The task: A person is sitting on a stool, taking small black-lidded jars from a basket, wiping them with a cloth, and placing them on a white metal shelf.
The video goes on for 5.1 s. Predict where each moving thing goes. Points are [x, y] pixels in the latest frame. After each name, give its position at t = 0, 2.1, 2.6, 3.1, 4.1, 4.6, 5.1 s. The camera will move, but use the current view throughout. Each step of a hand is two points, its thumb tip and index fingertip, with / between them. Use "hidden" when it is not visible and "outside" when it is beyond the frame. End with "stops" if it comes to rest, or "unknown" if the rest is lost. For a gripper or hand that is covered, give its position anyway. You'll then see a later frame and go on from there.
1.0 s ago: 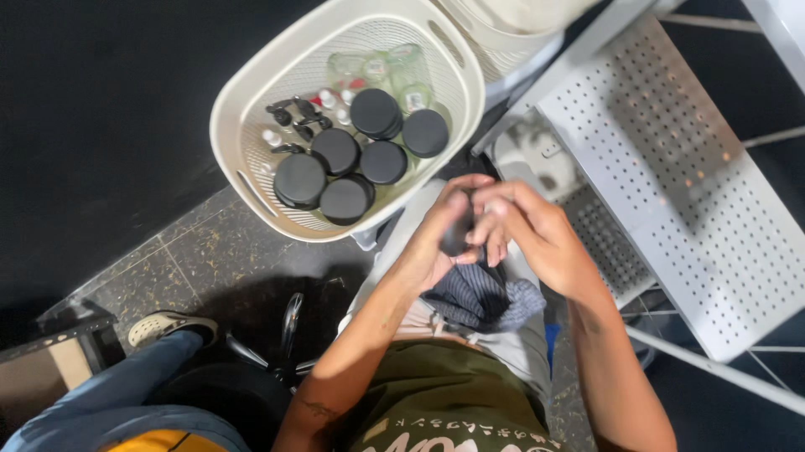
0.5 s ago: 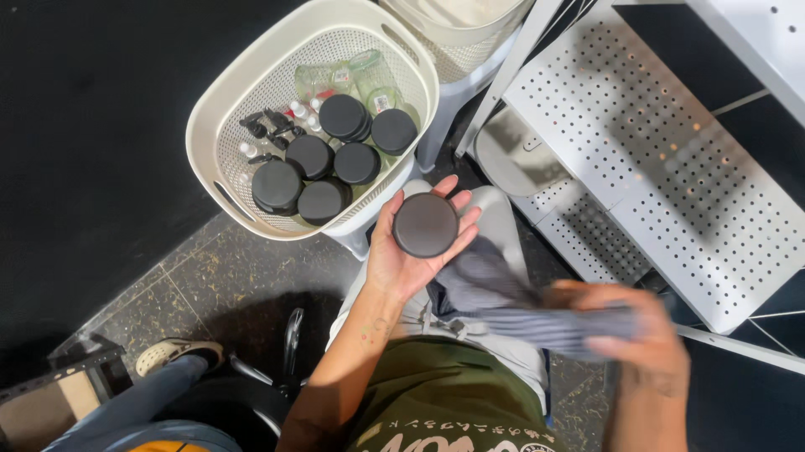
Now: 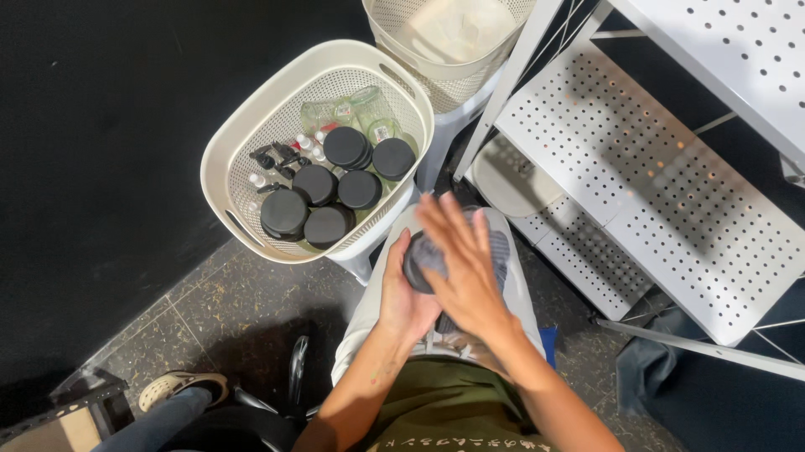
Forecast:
round black jar: [421, 264] [427, 229] [437, 234] [447, 239] hidden hidden hidden
gray-blue striped cloth: [468, 264] hidden [473, 269] [506, 240] [466, 233] [471, 237] [464, 247]
left hand: [407, 230]/[444, 219] [420, 204]/[446, 197] [454, 226]/[461, 222] [428, 217]/[453, 199] [440, 218]/[466, 216] [456, 228]/[477, 233] [438, 219]/[464, 227]

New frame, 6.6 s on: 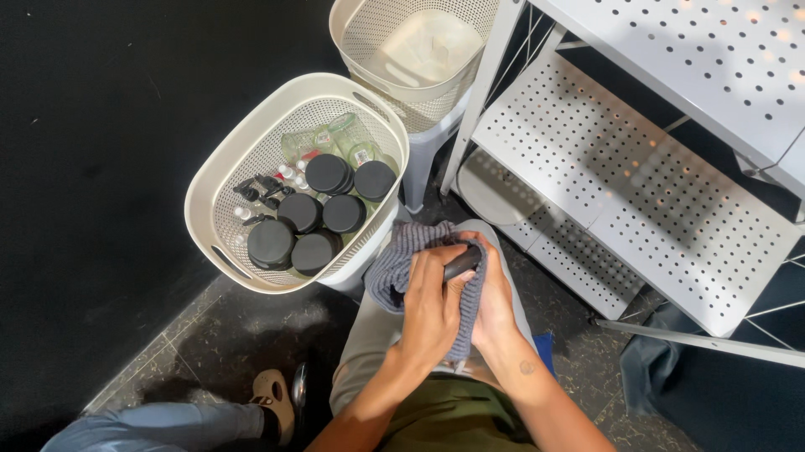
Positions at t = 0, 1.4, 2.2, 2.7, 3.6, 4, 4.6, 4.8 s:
round black jar: [459, 262] hidden [465, 264] [465, 262] [464, 259] [463, 254] [424, 259] hidden
gray-blue striped cloth: [421, 266] [454, 263] [452, 271] [465, 265] [460, 277] [472, 274] [473, 239] [457, 245]
left hand: [466, 273]/[469, 254] [467, 277]/[466, 261] [475, 276]/[474, 262] [474, 275]/[475, 264] [475, 271]/[476, 257] [476, 266]/[475, 250] [402, 226]/[440, 201] [405, 227]/[443, 214]
right hand: [482, 242]/[462, 244] [491, 244]/[468, 247] [494, 243]/[464, 247] [492, 244]/[466, 243] [490, 240]/[456, 243] [499, 236]/[464, 245] [454, 277]/[440, 252] [436, 297]/[421, 275]

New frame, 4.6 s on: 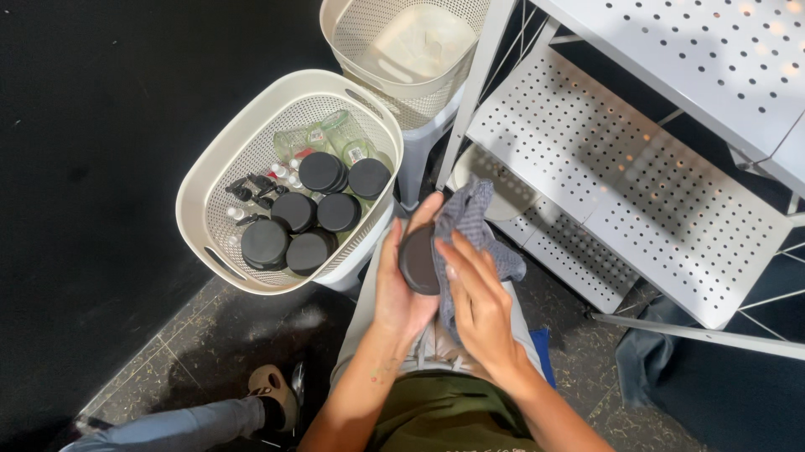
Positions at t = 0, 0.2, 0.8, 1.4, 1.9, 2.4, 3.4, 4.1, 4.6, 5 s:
round black jar: [421, 260] hidden hidden hidden [430, 251] [456, 244] [466, 255] stops
gray-blue striped cloth: [470, 239] [454, 246] [446, 241] [447, 232] [458, 238] [439, 254] [453, 232] [421, 252] [433, 262] [445, 243]
left hand: [398, 227]/[437, 201] [402, 228]/[439, 214] [408, 234]/[439, 216] [401, 224]/[433, 220] [443, 241]/[465, 239] [460, 257]/[459, 240] [476, 268]/[474, 247] [481, 267]/[476, 249] [484, 267]/[482, 253] [477, 269]/[478, 256]
right hand: [451, 277]/[437, 253] [434, 298]/[419, 276] [437, 261]/[423, 234] [437, 277]/[431, 238] [450, 255]/[441, 216] [497, 233]/[456, 232] [501, 238]/[467, 237] [480, 231]/[466, 246] [483, 235]/[461, 235] [493, 233]/[460, 232]

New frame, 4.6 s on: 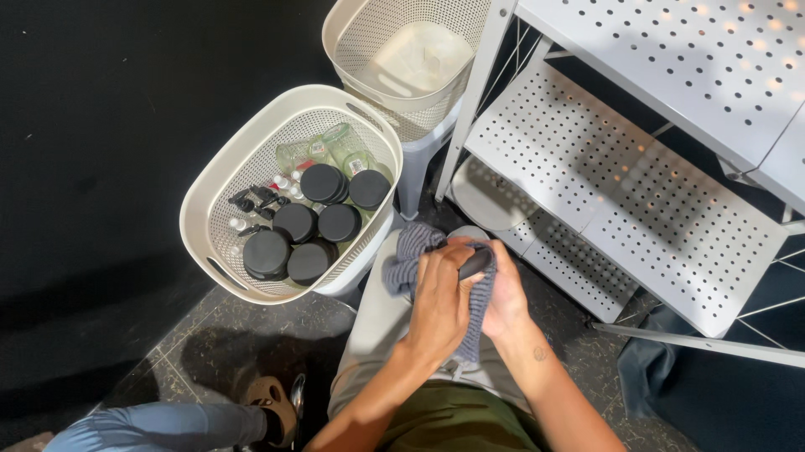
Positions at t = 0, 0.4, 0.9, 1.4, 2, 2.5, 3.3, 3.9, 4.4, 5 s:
round black jar: [472, 264] [467, 261] [433, 246] [404, 261] hidden hidden [423, 259] [431, 273] [431, 297] [482, 238]
gray-blue striped cloth: [430, 270] [442, 251] [458, 235] [442, 240] [440, 255] [442, 254] [447, 280] [452, 301] [448, 298] [465, 253]
left hand: [479, 274]/[477, 261] [472, 276]/[473, 264] [430, 256]/[441, 232] [396, 229]/[438, 227] [412, 246]/[424, 234] [401, 249]/[433, 240] [435, 244]/[445, 246] [449, 251]/[458, 266] [442, 281]/[442, 291] [464, 225]/[471, 221]
right hand: [479, 243]/[458, 243] [488, 241]/[456, 240] [470, 276]/[458, 244] [436, 304]/[425, 265] [448, 298]/[441, 261] [425, 312]/[425, 267] [456, 251]/[439, 233] [455, 247]/[440, 263] [463, 281]/[451, 278] [491, 259]/[492, 225]

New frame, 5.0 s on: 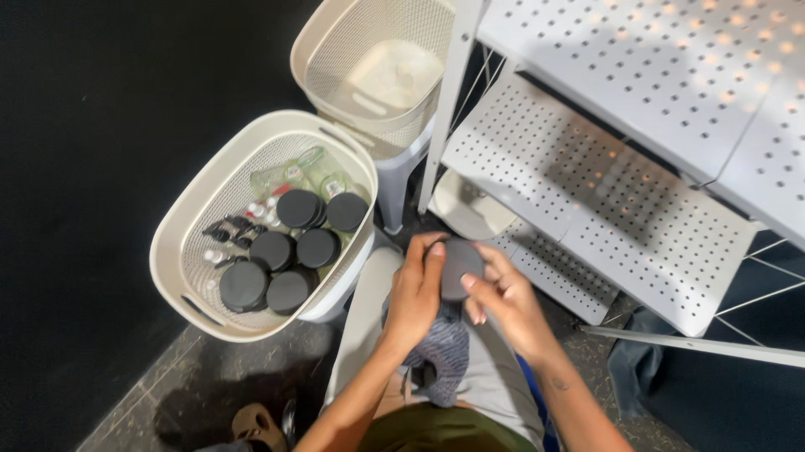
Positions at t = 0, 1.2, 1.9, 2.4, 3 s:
round black jar: [457, 267] outside outside hidden hidden
round black jar: [347, 211] [347, 211] [347, 211] [337, 214] [315, 215]
left hand: [439, 252]/[447, 246] outside [522, 81]/[511, 23] [318, 240]/[312, 217] [315, 214]/[309, 206]
right hand: [469, 284]/[469, 248] outside [538, 55]/[568, 14] [346, 231]/[327, 202] [321, 237]/[307, 200]

